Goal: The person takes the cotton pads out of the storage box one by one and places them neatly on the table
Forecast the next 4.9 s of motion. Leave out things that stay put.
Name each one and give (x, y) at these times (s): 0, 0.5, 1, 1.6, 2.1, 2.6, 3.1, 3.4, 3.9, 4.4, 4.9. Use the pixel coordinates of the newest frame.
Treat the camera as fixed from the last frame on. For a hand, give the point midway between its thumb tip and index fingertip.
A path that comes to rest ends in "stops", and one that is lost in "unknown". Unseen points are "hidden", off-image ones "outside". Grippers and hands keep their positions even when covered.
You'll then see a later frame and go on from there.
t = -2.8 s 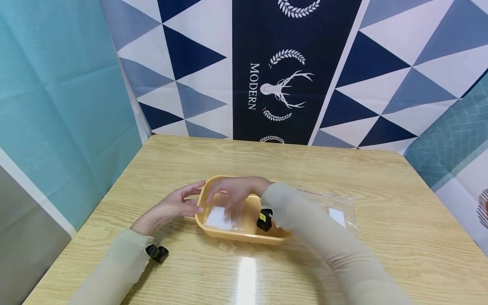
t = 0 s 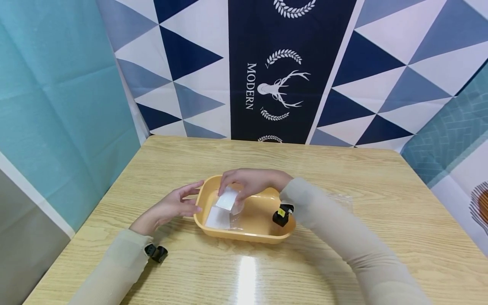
white cotton pad in clear zip bag: (226, 200) (238, 195) (257, 190) (276, 193) (294, 198) (304, 210) (309, 226) (308, 237) (307, 249) (305, 261) (309, 253)
right hand: (235, 201) (246, 197) (264, 193) (283, 196) (300, 200) (311, 211) (315, 227) (316, 238) (315, 250) (310, 262) (316, 253)

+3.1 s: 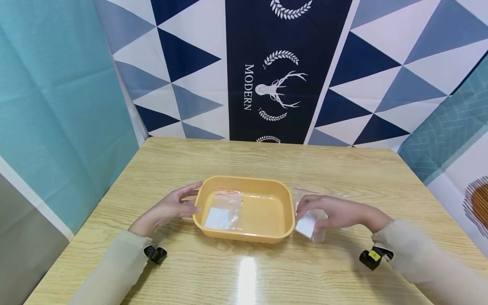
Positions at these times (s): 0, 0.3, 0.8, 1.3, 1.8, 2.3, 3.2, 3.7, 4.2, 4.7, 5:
white cotton pad in clear zip bag: (307, 225) (307, 236) (306, 248) (303, 259) (307, 251) stops
right hand: (314, 226) (315, 237) (313, 249) (309, 260) (315, 251) (318, 245) (302, 219) (284, 209) (266, 201) (247, 196) (240, 196)

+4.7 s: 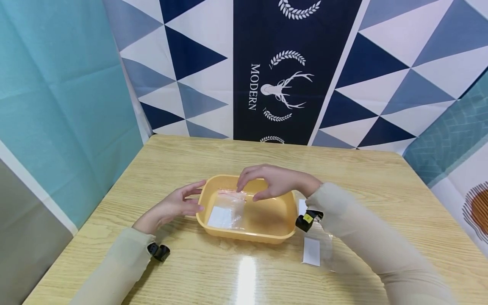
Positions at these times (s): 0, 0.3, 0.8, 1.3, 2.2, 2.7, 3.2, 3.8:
right hand: (252, 197) (245, 196) (233, 195) (226, 199) (224, 219) (225, 221) (225, 217) (228, 212)

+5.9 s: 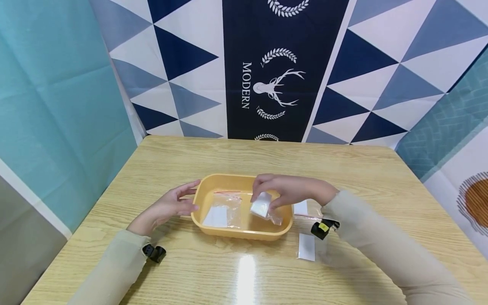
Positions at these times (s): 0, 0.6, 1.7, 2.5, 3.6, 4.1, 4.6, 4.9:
white cotton pad in clear zip bag: (262, 205) (286, 206) (328, 233) (344, 255) (344, 249) (341, 255) stops
right hand: (268, 209) (293, 209) (334, 235) (353, 258) (352, 252) (350, 258) (349, 252) (349, 248)

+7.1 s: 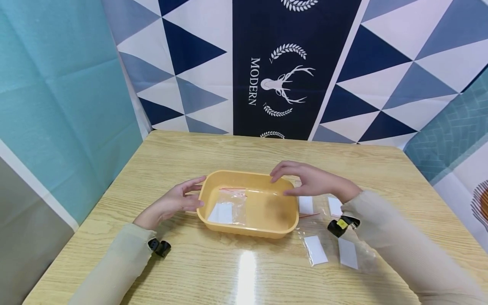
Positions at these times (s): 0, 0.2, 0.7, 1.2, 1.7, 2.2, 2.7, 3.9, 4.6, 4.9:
white cotton pad in clear zip bag: (225, 213) (225, 213) (225, 213) (225, 213) (225, 213) (225, 213) (224, 212) (231, 203) (257, 199) (272, 198)
right hand: (285, 189) (278, 187) (256, 186) (233, 193) (231, 211) (235, 215) (233, 211) (238, 205) (263, 201) (278, 200)

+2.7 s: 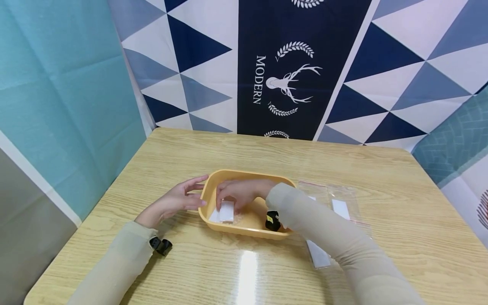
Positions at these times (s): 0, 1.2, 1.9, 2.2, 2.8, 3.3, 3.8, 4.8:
white cotton pad in clear zip bag: (226, 212) (233, 203) (260, 201) (276, 200) (307, 211) (329, 224) (354, 230) (386, 223)
right hand: (236, 212) (240, 206) (267, 203) (282, 202) (312, 211) (337, 224) (362, 229) (393, 222)

